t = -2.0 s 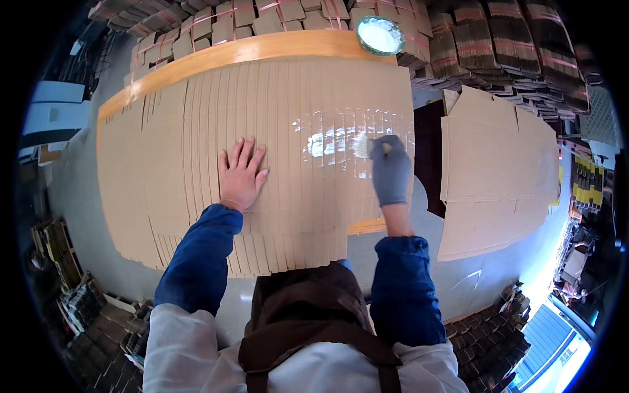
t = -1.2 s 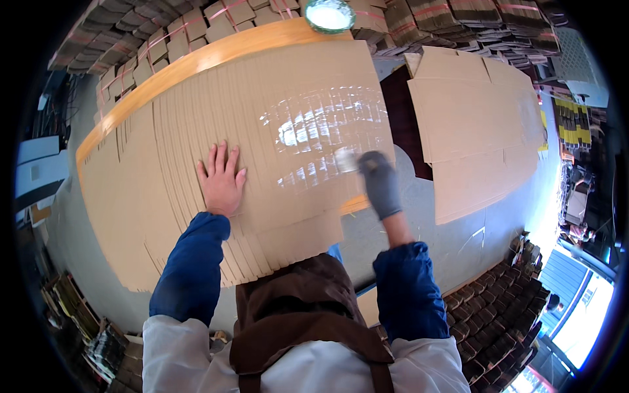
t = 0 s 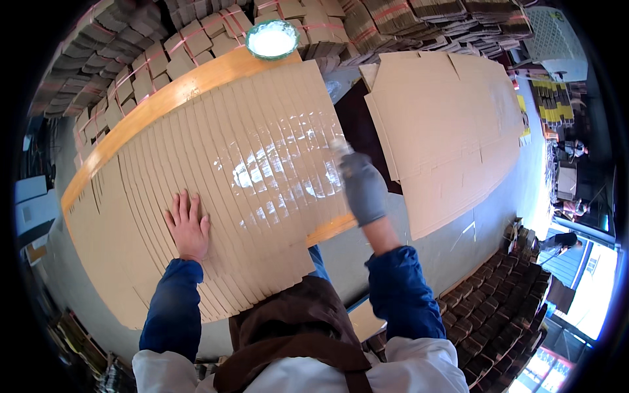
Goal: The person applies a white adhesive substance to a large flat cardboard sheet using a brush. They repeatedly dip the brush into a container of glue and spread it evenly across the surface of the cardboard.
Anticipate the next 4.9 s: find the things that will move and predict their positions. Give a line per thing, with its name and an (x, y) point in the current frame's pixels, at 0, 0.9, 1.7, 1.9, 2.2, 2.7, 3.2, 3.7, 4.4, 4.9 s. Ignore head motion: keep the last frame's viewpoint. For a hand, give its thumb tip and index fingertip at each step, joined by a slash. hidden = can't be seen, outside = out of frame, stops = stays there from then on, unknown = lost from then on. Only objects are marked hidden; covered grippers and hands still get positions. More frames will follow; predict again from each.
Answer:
small glue brush with wooden handle: (341, 150) (338, 103) (316, 105) (310, 103) (305, 113) (325, 157) (355, 175) (342, 167) (325, 204) (322, 189)
right hand: (352, 164)/(350, 160) (342, 103)/(343, 101) (321, 108)/(323, 104) (318, 106)/(318, 102) (322, 111)/(320, 111) (345, 155)/(343, 151) (363, 191)/(361, 183) (342, 188)/(340, 183) (338, 224)/(332, 215) (340, 204)/(336, 194)

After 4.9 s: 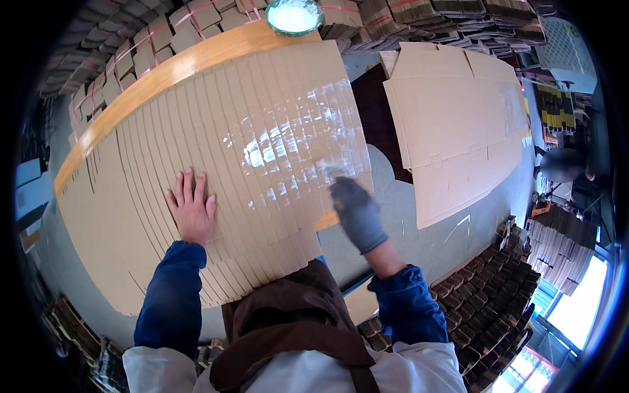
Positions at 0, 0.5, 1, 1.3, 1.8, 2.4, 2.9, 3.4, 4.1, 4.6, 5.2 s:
small glue brush with wooden handle: (335, 174) (325, 132) (339, 95) (324, 93) (357, 88) (307, 115) (279, 139) (336, 30) (302, 19) (324, 13) (316, 15)
right hand: (353, 191)/(350, 181) (337, 143)/(336, 136) (342, 110)/(342, 105) (328, 105)/(329, 103) (359, 104)/(357, 98) (329, 123)/(325, 116) (282, 166)/(278, 160) (342, 40)/(343, 32) (305, 20)/(305, 16) (350, 11)/(342, 11) (334, 14)/(331, 14)

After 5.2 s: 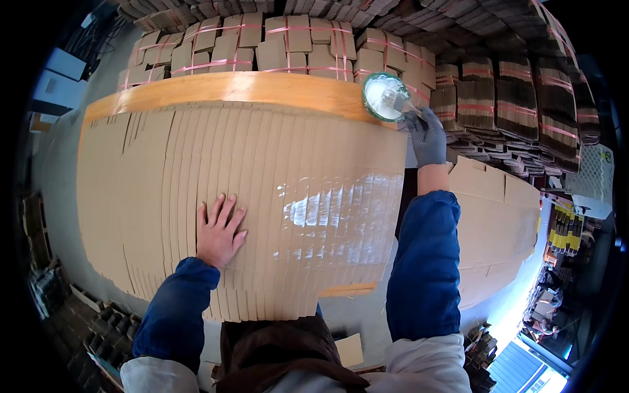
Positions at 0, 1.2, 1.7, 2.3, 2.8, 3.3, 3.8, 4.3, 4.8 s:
small glue brush with wooden handle: (403, 104) (363, 188) (308, 231) (270, 261) (364, 245) (310, 274) (343, 274) (388, 268) (341, 242)
right hand: (418, 112)/(415, 109) (354, 200)/(358, 193) (302, 251)/(301, 244) (289, 265)/(291, 263) (359, 253)/(357, 250) (317, 300)/(312, 291) (332, 298)/(330, 290) (371, 284)/(368, 275) (334, 263)/(334, 255)

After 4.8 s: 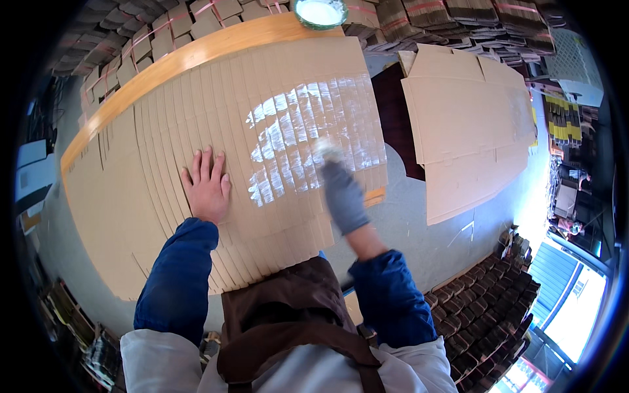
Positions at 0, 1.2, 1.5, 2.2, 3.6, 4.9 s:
small glue brush with wooden handle: (328, 154) (336, 90) (329, 88) (346, 83) (324, 88) (292, 103)
right hand: (329, 178)/(326, 170) (336, 106)/(335, 103) (335, 103)/(333, 97) (349, 99)/(347, 93) (332, 101)/(330, 96) (294, 118)/(292, 112)

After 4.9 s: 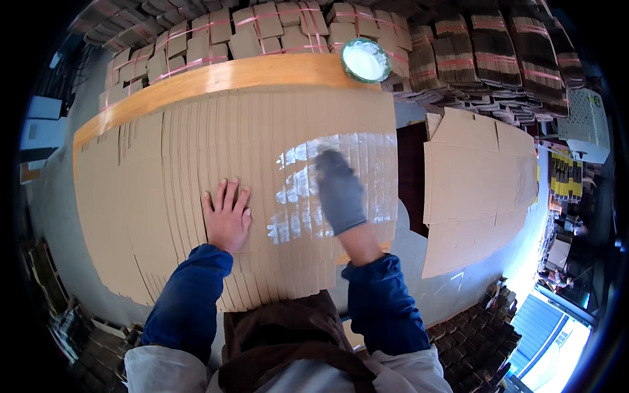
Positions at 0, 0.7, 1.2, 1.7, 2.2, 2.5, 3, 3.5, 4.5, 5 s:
small glue brush with wooden handle: (323, 152) (380, 169) (397, 150) (393, 138) (397, 174) (408, 189) (401, 205) (403, 223) (395, 204) (392, 166)
right hand: (323, 168)/(322, 161) (385, 180)/(386, 177) (402, 154)/(402, 151) (397, 144)/(398, 141) (402, 178)/(403, 175) (406, 195)/(406, 193) (405, 215)/(406, 211) (397, 242)/(395, 235) (386, 224)/(385, 216) (384, 185)/(383, 179)

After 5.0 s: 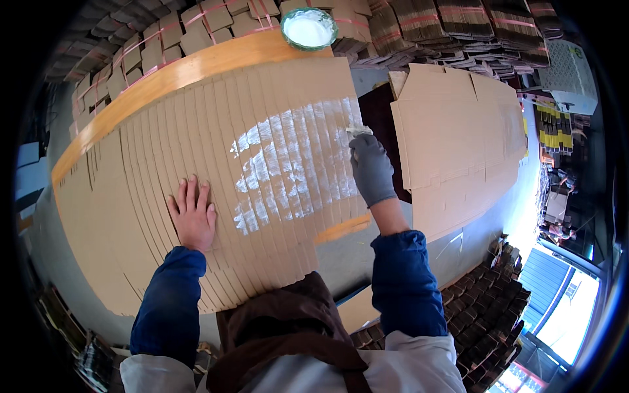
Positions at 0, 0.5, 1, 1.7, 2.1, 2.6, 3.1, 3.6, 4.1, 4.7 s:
small glue brush with wooden handle: (358, 134) (372, 117) (375, 175) (361, 276) (243, 236) (258, 170) (241, 145) (218, 145) (230, 141) (221, 151)
left hand: (209, 207)/(204, 183) (209, 208)/(205, 184) (215, 204)/(206, 179) (197, 196)/(196, 180) (161, 207)/(159, 191) (168, 208)/(164, 189) stops
right hand: (351, 155)/(350, 148) (369, 133)/(368, 130) (382, 182)/(381, 178) (376, 284)/(373, 277) (252, 259)/(252, 251) (272, 182)/(270, 176) (253, 158)/(251, 150) (233, 160)/(233, 152) (225, 155)/(227, 152) (224, 159)/(228, 155)

